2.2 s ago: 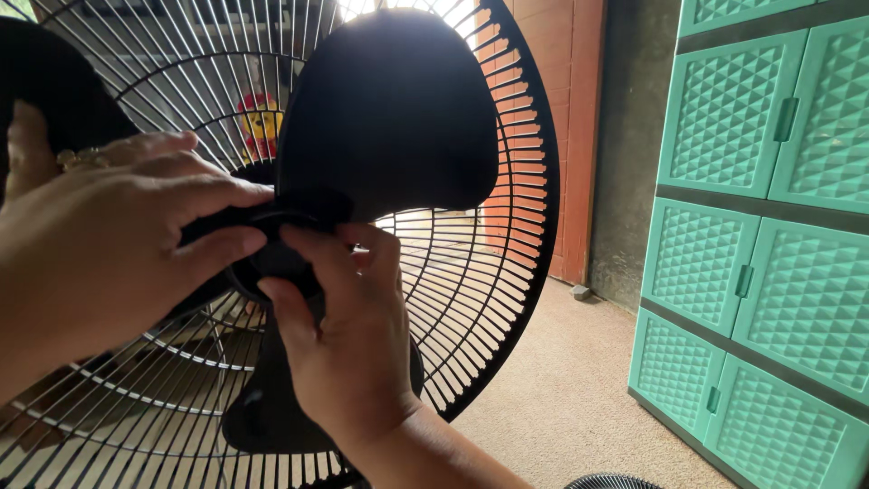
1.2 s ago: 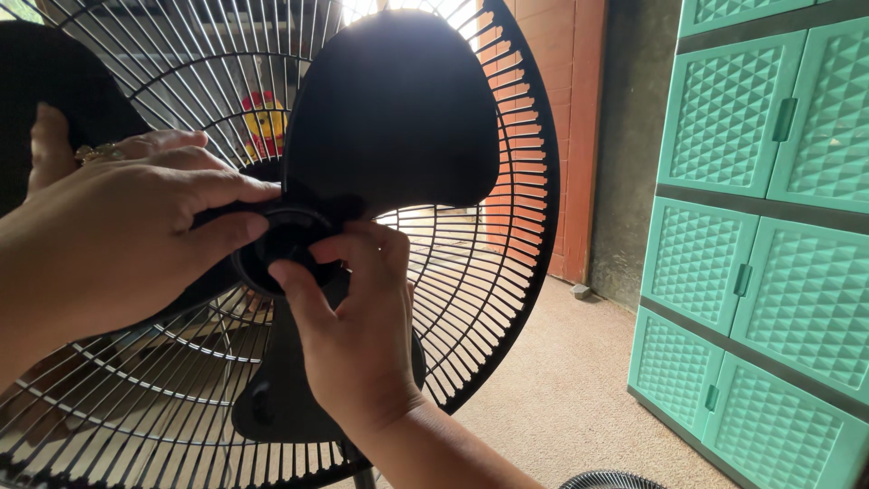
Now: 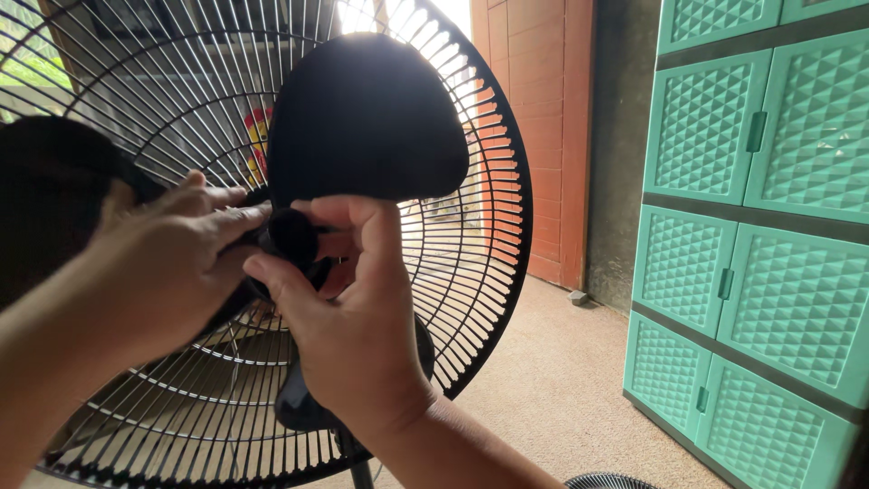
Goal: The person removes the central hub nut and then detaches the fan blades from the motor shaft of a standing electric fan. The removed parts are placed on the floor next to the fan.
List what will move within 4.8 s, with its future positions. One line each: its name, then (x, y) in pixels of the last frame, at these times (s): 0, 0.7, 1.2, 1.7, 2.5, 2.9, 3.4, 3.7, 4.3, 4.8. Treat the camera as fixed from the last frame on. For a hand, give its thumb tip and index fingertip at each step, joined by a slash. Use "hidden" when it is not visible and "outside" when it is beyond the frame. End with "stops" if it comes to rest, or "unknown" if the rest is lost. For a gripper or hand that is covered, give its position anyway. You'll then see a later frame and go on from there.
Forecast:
small black hub nut: (289, 238) (304, 235) (284, 230) (284, 216) (429, 302) (582, 337) (699, 341) (674, 393) outside outside
black three-blade fan propeller: (282, 253) (299, 240) stops
left hand: (254, 249)/(264, 204) (251, 252)/(245, 235) (237, 230)/(269, 230) (230, 225)/(269, 234) (323, 300)/(407, 279) (513, 329)/(551, 323) (582, 348)/(621, 354) (605, 412)/(634, 416) outside outside
right hand: (255, 270)/(310, 213) (272, 270)/(316, 192) (269, 269)/(304, 175) (282, 274)/(298, 178) (436, 402)/(466, 253) (577, 397)/(592, 277) (685, 371)/(684, 307) (662, 413)/(657, 367) outside outside

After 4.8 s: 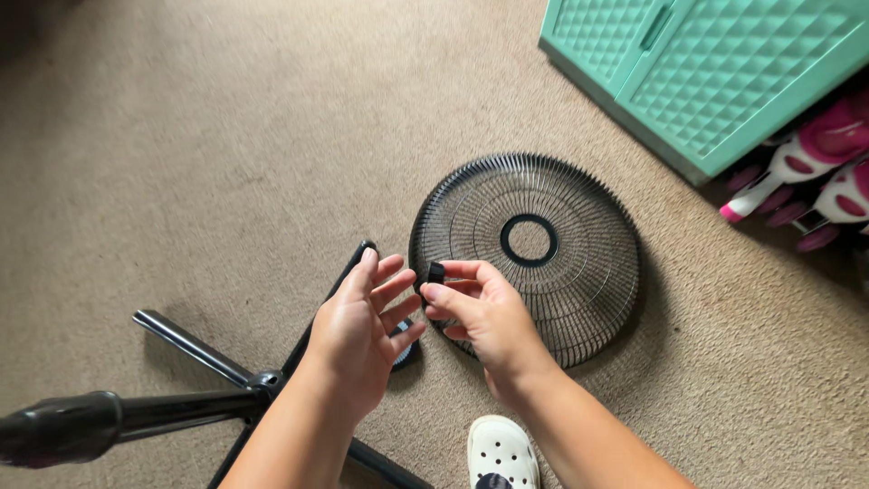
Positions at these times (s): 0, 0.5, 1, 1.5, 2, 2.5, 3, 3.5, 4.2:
small black hub nut: (434, 274) (421, 315) (432, 350) (424, 355) (424, 355) (424, 355) hidden hidden hidden
left hand: (367, 251)/(401, 259) (370, 294)/(392, 304) (359, 312)/(378, 325) (355, 321)/(374, 331) (318, 310)/(357, 314) (111, 350)/(267, 311) unknown
right hand: (432, 286)/(439, 268) (418, 328)/(427, 318) (442, 366)/(435, 349) (440, 379)/(433, 354) (444, 327)/(445, 309) (575, 335)/(551, 276) unknown

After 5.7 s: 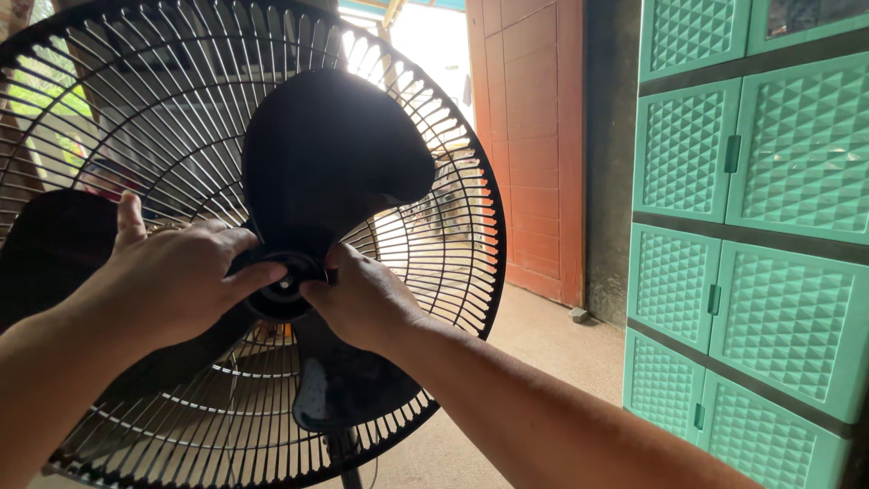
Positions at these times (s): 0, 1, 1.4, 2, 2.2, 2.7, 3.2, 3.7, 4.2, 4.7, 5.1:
black three-blade fan propeller: (284, 283) (283, 290) (278, 287) (280, 291) (281, 292) (275, 290) (272, 287) (270, 267) (288, 274) (308, 252) (296, 256)
left hand: (278, 271)/(246, 236) (284, 286)/(251, 264) (281, 279)/(250, 265) (280, 287)/(254, 273) (284, 287)/(256, 272) (280, 282)/(257, 263) (267, 281)/(249, 251) (254, 236)/(229, 196) (39, 183)/outside outside/(30, 291) (208, 272)/(262, 287)
right hand: (302, 288)/(329, 267) (308, 291)/(329, 270) (303, 291)/(323, 271) (300, 296)/(321, 270) (300, 293)/(323, 268) (299, 304)/(319, 278) (303, 308)/(315, 282) (302, 292)/(320, 259) (319, 303)/(334, 272) (334, 287)/(349, 261) (323, 291)/(342, 263)

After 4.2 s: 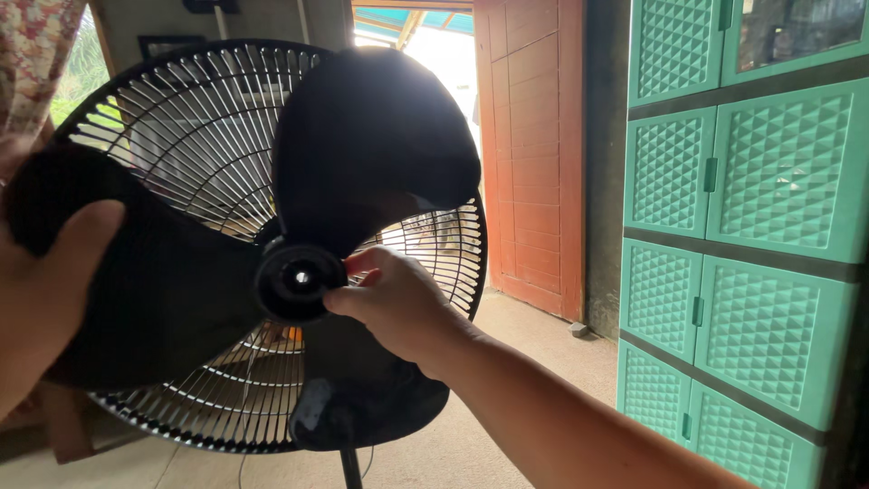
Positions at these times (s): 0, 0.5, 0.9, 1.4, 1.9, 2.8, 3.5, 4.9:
black three-blade fan propeller: (300, 280) (318, 261) (306, 263) (430, 269) (547, 271) (774, 336) (637, 442) outside
left hand: (100, 196)/(33, 194) (55, 260)/(83, 288) (234, 274)/(278, 289) (375, 267)/(378, 276) (507, 264)/(507, 277) (663, 399)/(655, 397) (529, 486)/(528, 480) outside
right hand: (326, 305)/(340, 279) (339, 291)/(354, 269) (329, 293)/(347, 271) (460, 309)/(463, 285) (583, 390)/(576, 319) (777, 443)/(762, 415) outside/(621, 486) outside

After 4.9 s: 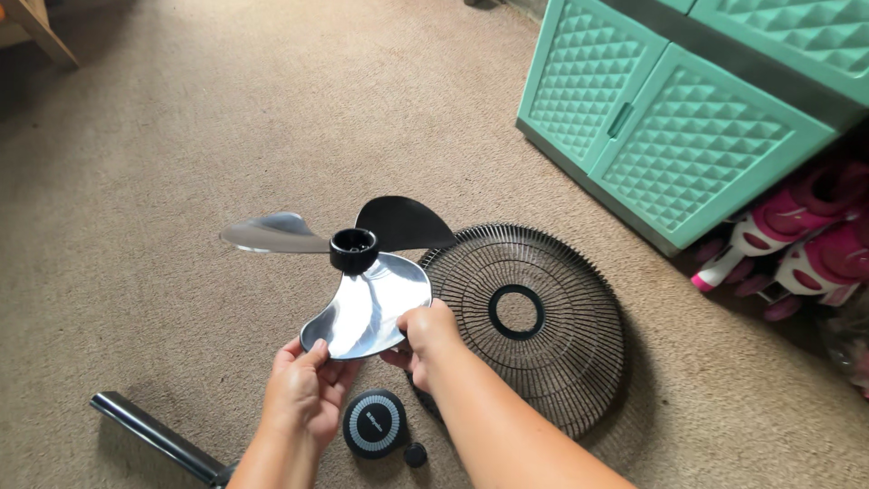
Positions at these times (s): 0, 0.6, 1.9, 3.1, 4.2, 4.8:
black three-blade fan propeller: (354, 250) (316, 255) (336, 283) (319, 315) stops
left hand: (320, 340)/(316, 333) (318, 331)/(307, 325) (342, 364)/(343, 375) (72, 479)/(123, 448) unknown
right hand: (400, 319)/(402, 305) (373, 300)/(378, 281) (405, 336)/(409, 329) (373, 393)/(378, 331) outside outside

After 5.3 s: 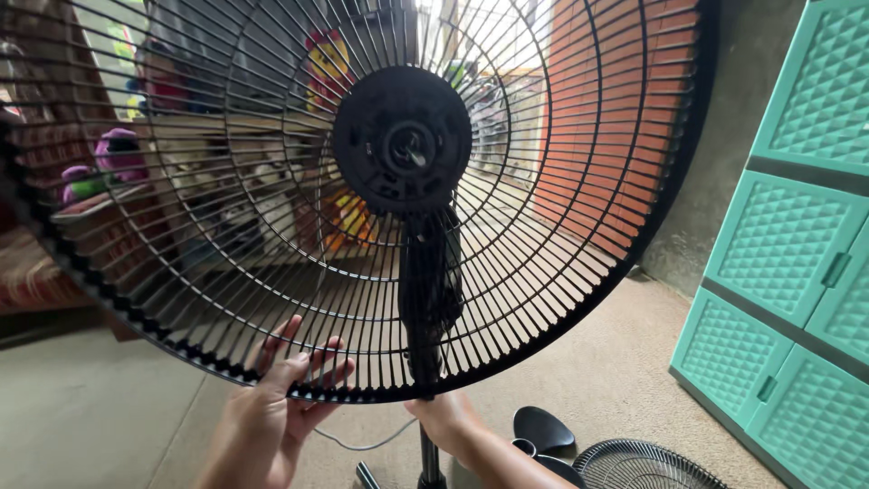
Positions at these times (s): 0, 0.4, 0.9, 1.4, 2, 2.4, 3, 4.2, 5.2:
black pedestal fan with rear grille: (403, 140) (397, 148) (379, 159) (398, 133) stops
left hand: (296, 354)/(294, 322) (289, 365)/(285, 335) (302, 366)/(309, 354) (333, 259)/(334, 239) (376, 189)/(353, 85) (380, 189)/(375, 105) (378, 189)/(356, 114) (360, 193)/(349, 119) (339, 174)/(365, 114)
right hand: (409, 404)/(411, 392) (402, 399)/(402, 389) (413, 419)/(408, 419) (463, 219)/(452, 202) (443, 180)/(437, 128) (428, 173)/(423, 115) (404, 172)/(419, 105) (381, 167)/(415, 104) (470, 159)/(434, 136)

